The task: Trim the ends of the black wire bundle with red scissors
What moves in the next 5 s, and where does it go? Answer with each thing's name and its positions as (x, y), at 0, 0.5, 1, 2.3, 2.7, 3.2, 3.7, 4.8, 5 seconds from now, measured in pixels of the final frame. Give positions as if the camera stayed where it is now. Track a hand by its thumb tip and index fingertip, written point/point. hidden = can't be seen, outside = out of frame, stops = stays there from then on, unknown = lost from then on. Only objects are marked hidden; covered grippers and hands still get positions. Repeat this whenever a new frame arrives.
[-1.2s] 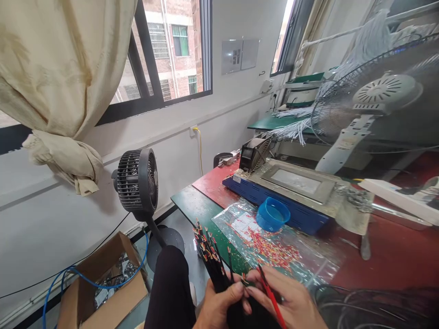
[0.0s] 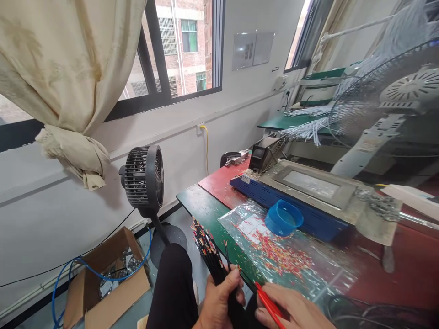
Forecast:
black wire bundle: (215, 264) (221, 264) (227, 258) (232, 269) (233, 270) (232, 270) (229, 268) stops
red scissors: hidden (270, 300) (275, 296) (285, 293) (286, 294) (284, 292) (281, 293) (279, 291) (279, 290)
left hand: (236, 269)/(236, 270) (246, 271)/(243, 275) (251, 267)/(247, 272) (263, 286)/(265, 297) (266, 291)/(267, 304) (260, 287)/(264, 295) (258, 284)/(260, 294) (251, 280)/(254, 292) (253, 282)/(256, 292)

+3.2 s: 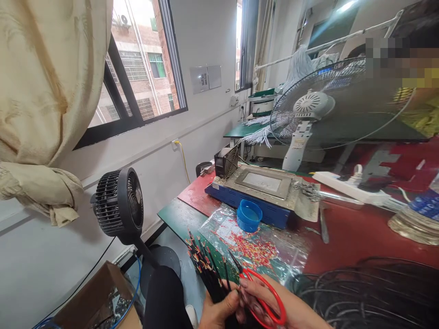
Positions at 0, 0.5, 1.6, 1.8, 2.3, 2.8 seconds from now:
red scissors: (256, 289) (255, 290) (253, 289) (253, 287) (251, 291) (259, 280)
left hand: (236, 290)/(242, 297) (234, 287)/(239, 298) (229, 285)/(235, 297) (231, 287)/(237, 296) (230, 285)/(234, 292) (239, 296)/(241, 301)
right hand: (238, 274)/(246, 303) (238, 275)/(239, 304) (235, 278)/(243, 305) (235, 274)/(243, 301) (230, 288)/(243, 309) (238, 278)/(247, 295)

